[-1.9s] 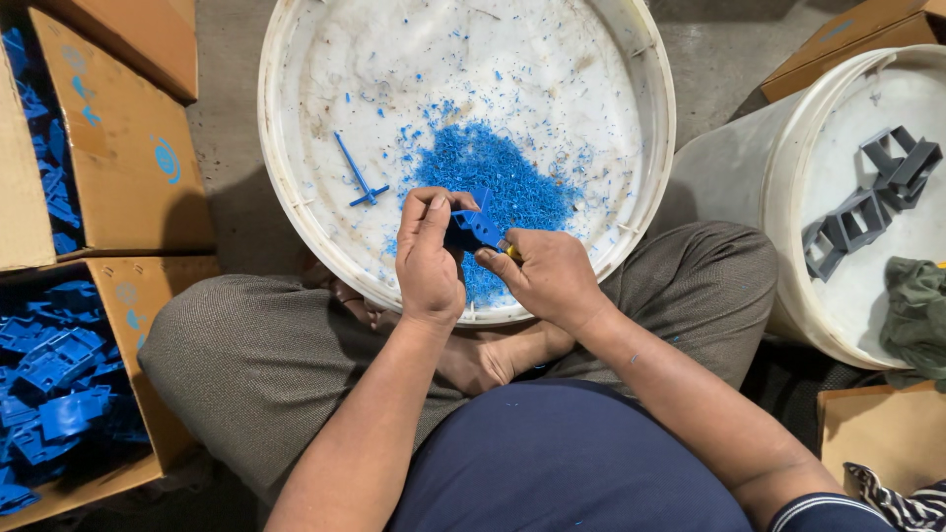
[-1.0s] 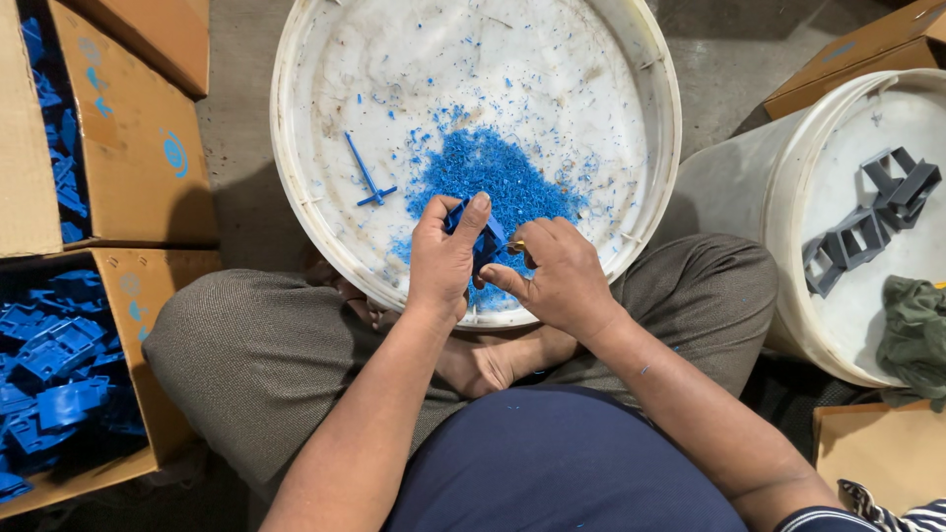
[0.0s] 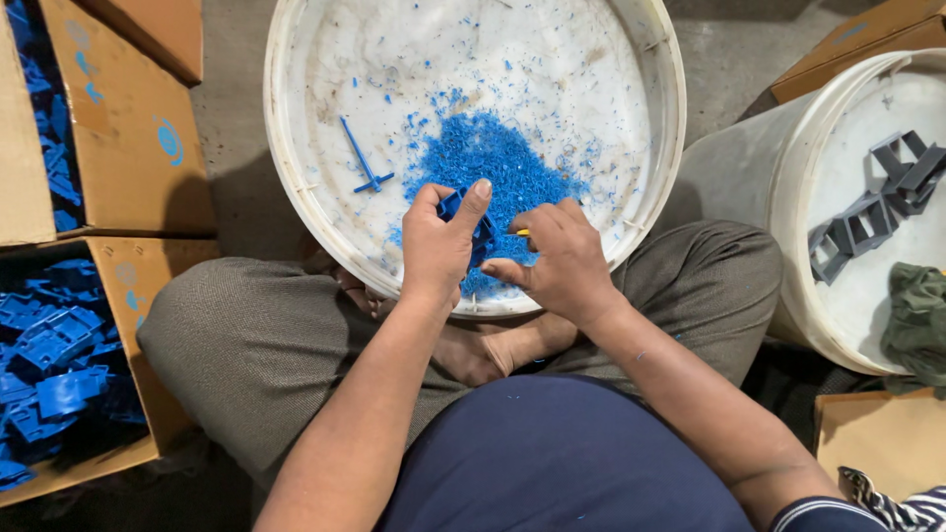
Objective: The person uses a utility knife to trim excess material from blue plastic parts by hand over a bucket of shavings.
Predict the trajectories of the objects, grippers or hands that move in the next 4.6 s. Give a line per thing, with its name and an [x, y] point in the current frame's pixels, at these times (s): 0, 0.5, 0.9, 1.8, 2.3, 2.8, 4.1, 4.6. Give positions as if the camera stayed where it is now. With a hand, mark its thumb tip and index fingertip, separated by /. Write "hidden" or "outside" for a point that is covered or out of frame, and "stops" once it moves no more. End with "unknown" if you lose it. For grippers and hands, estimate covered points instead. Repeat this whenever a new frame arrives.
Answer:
blue plastic part: [475, 229] [481, 231] [486, 237] [488, 230] [490, 230] [487, 244] stops
yellow utility knife: [523, 232] [514, 244] [516, 255] [520, 262] [534, 223] [512, 237] [514, 239] [510, 252]
left hand: [485, 183]/[470, 205] [502, 197]/[474, 215] [508, 200]/[478, 216] [501, 192]/[487, 203] [478, 197]/[479, 181] [493, 198]/[489, 193] stops
right hand: [479, 271]/[515, 232] [475, 277]/[518, 246] [479, 281]/[525, 260] [479, 278]/[524, 258] [503, 234]/[515, 221] [474, 289]/[514, 242] [471, 283]/[516, 250] [470, 281]/[519, 264]

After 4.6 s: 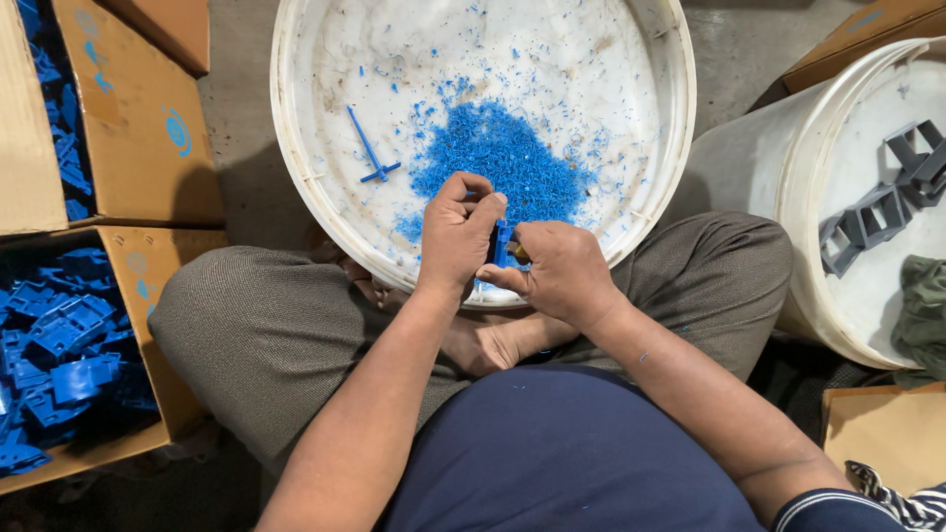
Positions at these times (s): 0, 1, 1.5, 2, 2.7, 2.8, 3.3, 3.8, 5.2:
blue plastic part: [500, 242] [497, 240] [499, 237] [498, 233] [500, 234] [502, 234] [504, 229] [505, 230] [489, 207]
yellow utility knife: [517, 250] [518, 252] [518, 258] [540, 218] [536, 219] [536, 221] [532, 227] stops
left hand: [501, 197]/[494, 196] [497, 195]/[491, 197] [491, 189]/[487, 193] [484, 187]/[490, 215] [487, 187]/[497, 211] [489, 187]/[498, 214] [493, 184]/[501, 213] [495, 187]/[502, 218] [483, 185]/[485, 196]
right hand: [478, 279]/[527, 262] [478, 275]/[530, 262] [486, 267]/[530, 267] [499, 258]/[536, 227] [489, 280]/[539, 227] [489, 280]/[539, 227] [486, 276]/[536, 232] [486, 278]/[537, 230] [496, 251]/[530, 241]

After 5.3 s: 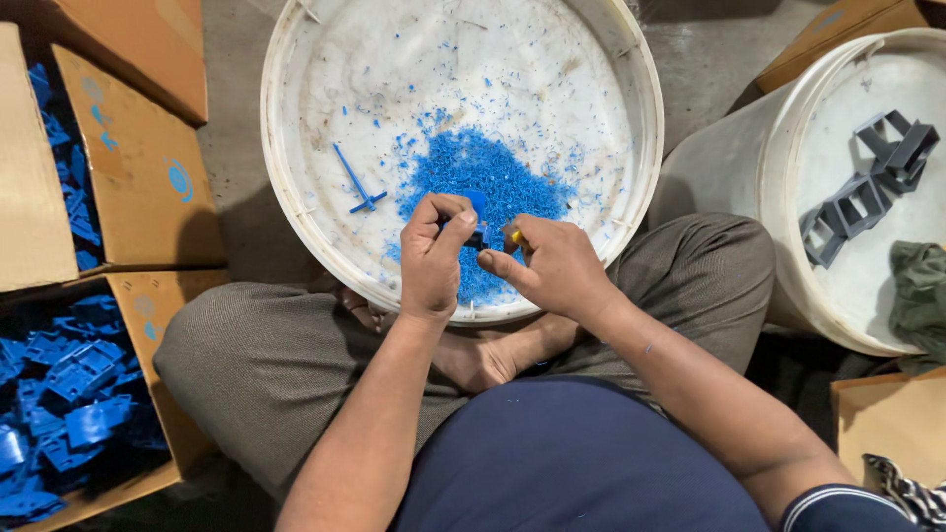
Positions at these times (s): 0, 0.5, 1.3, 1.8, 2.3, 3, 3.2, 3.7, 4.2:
blue plastic part: [471, 220] [475, 216] [471, 211] [458, 254] [468, 253] [469, 256] [470, 259] [467, 264] [481, 256]
yellow utility knife: [514, 236] [512, 242] [506, 249] [479, 254] [486, 259] [495, 260] [492, 262] [487, 266] [514, 268]
left hand: [468, 216]/[465, 221] [481, 233]/[471, 232] [482, 223]/[472, 226] [446, 201]/[451, 234] [462, 204]/[459, 238] [464, 207]/[460, 240] [465, 208]/[461, 240] [465, 210]/[463, 241] [481, 209]/[471, 242]
right hand: [478, 265]/[512, 249] [482, 257]/[515, 251] [482, 259]/[519, 262] [492, 261]/[484, 256] [484, 267]/[484, 259] [480, 269]/[483, 254] [480, 265]/[483, 254] [480, 274]/[482, 262] [500, 277]/[497, 259]

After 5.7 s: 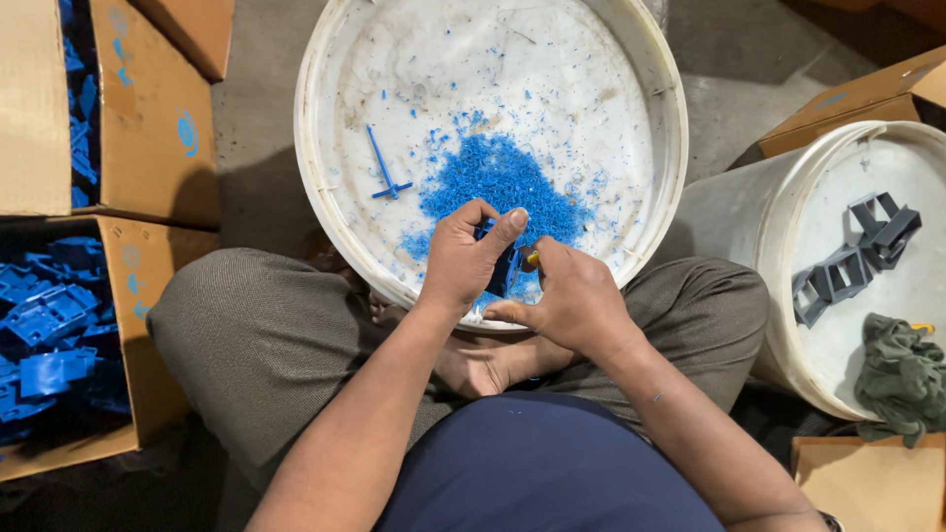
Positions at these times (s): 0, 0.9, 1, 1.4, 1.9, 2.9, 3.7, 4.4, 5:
blue plastic part: [501, 263] [498, 258] [499, 260] [496, 261] [496, 260] [495, 255] [507, 239] [499, 257] [505, 266]
yellow utility knife: [531, 259] [526, 272] [526, 273] [523, 275] [524, 272] [524, 283] [534, 273] [517, 230] [527, 243]
left hand: [522, 217]/[503, 239] [520, 212]/[498, 240] [519, 211]/[497, 240] [513, 210]/[496, 239] [508, 209]/[495, 239] [498, 204]/[489, 237] [481, 198]/[487, 222] [496, 205]/[491, 231] [510, 212]/[502, 237]
right hand: [491, 314]/[534, 265] [484, 297]/[534, 280] [484, 297]/[535, 281] [485, 298]/[538, 290] [482, 301]/[534, 283] [487, 295]/[537, 291] [504, 269]/[530, 282] [524, 228]/[535, 231] [529, 240]/[540, 245]

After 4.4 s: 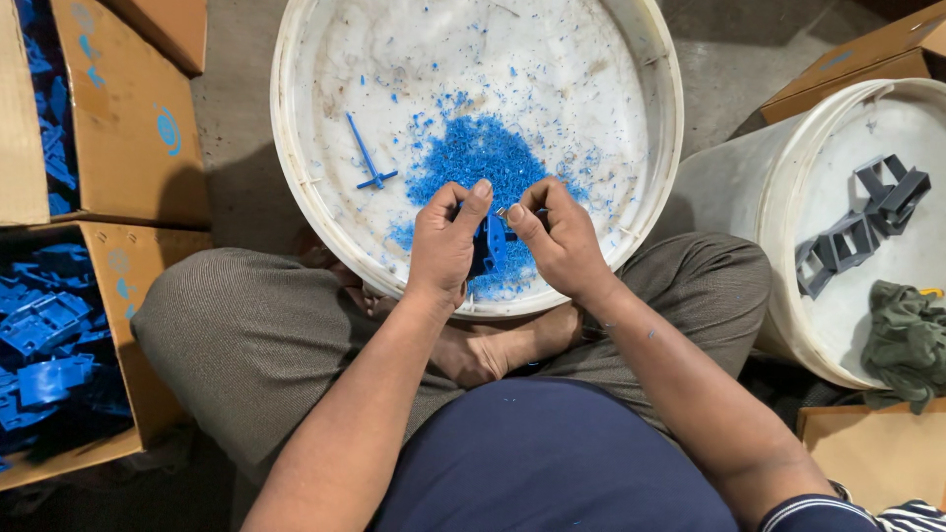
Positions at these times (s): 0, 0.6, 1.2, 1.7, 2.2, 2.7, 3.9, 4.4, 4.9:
yellow utility knife: [507, 214] [518, 227] [521, 254] [514, 253] [517, 254] [518, 254] [511, 264] [524, 253] [530, 245]
right hand: [513, 212]/[525, 214] [519, 224]/[531, 228] [492, 283]/[517, 248] [481, 280]/[510, 248] [483, 278]/[513, 251] [482, 281]/[515, 254] [481, 284]/[519, 276] [497, 274]/[515, 262] [495, 278]/[524, 247]

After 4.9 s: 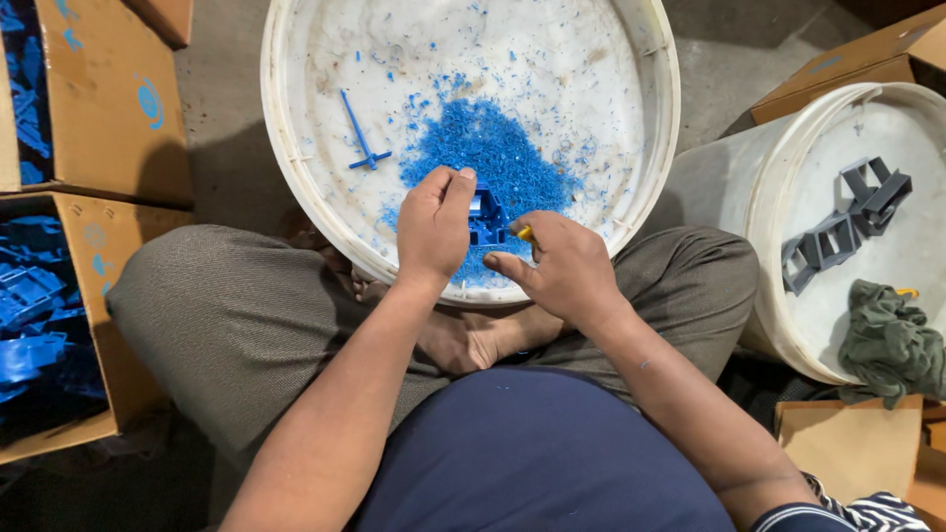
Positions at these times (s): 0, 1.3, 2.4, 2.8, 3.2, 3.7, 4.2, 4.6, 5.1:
blue plastic part: [485, 219] [473, 225] [421, 245] [446, 226] [471, 248] [447, 267] [466, 251] [480, 239] [481, 247]
yellow utility knife: [523, 232] [550, 288] [501, 270] [519, 275] [504, 274] [471, 298] [496, 274] [517, 255] [515, 266]
left hand: [468, 171]/[468, 201] [448, 177]/[451, 213] [426, 250]/[403, 247] [427, 214]/[427, 198] [448, 220]/[443, 231] [490, 221]/[472, 197] [486, 181]/[460, 160] [456, 222]/[452, 221] [456, 215]/[453, 228]
right hand: [487, 265]/[517, 234] [535, 288]/[513, 272] [503, 297]/[475, 265] [544, 308]/[514, 261] [537, 307]/[503, 263] [505, 330]/[463, 293] [507, 347]/[477, 308] [549, 305]/[522, 258] [549, 309]/[524, 267]

